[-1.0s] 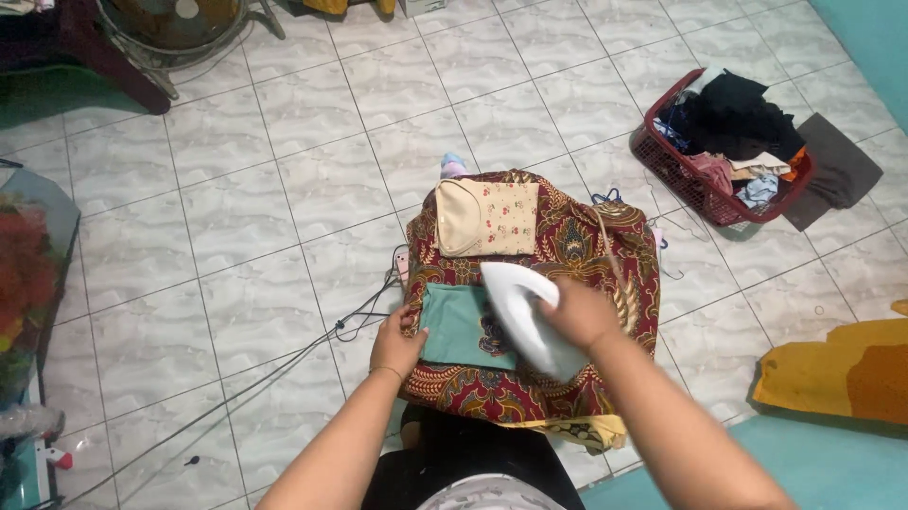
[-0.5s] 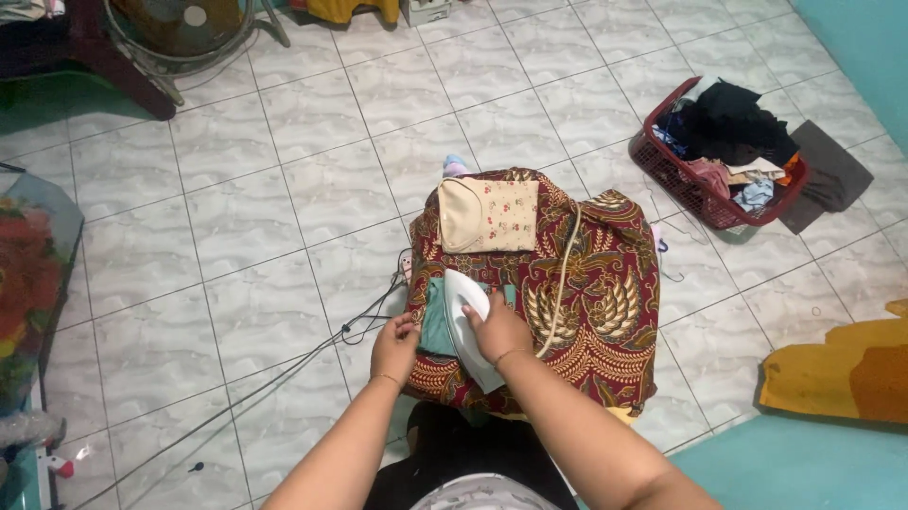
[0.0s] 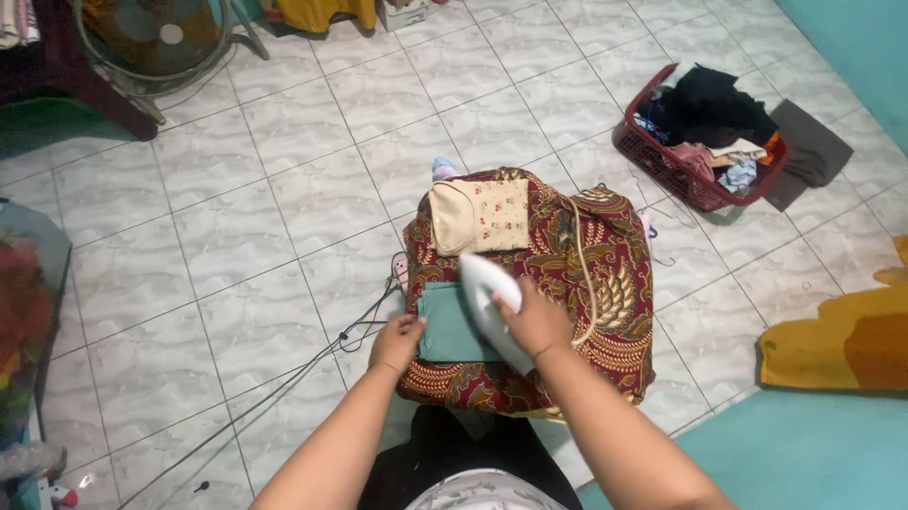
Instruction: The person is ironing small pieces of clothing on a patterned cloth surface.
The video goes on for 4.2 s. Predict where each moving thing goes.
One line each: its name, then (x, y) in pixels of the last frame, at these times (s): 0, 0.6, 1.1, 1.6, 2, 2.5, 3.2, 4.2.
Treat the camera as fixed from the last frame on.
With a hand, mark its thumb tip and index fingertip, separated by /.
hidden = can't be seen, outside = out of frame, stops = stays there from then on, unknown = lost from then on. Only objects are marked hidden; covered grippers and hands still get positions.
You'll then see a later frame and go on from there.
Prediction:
white clothes iron: (495, 307) (576, 307) (537, 299) (481, 352) (473, 379) (579, 317) (550, 313) (550, 313)
small teal shirt with orange print: (454, 323) (482, 276) (477, 329) (467, 325) (467, 325) (484, 331) (478, 225) (600, 226)
left hand: (425, 322)/(410, 320) (475, 310)/(465, 287) (455, 399)/(459, 366) (424, 368)/(417, 364) (374, 364)/(365, 360) (464, 352)/(443, 338) (440, 225)/(402, 211) (593, 283)/(603, 247)
right hand: (494, 295)/(516, 287) (572, 295)/(592, 288) (535, 282)/(554, 281) (471, 342)/(487, 324) (472, 384)/(484, 359) (573, 312)/(587, 288) (508, 210)/(521, 196) (658, 239)/(674, 220)

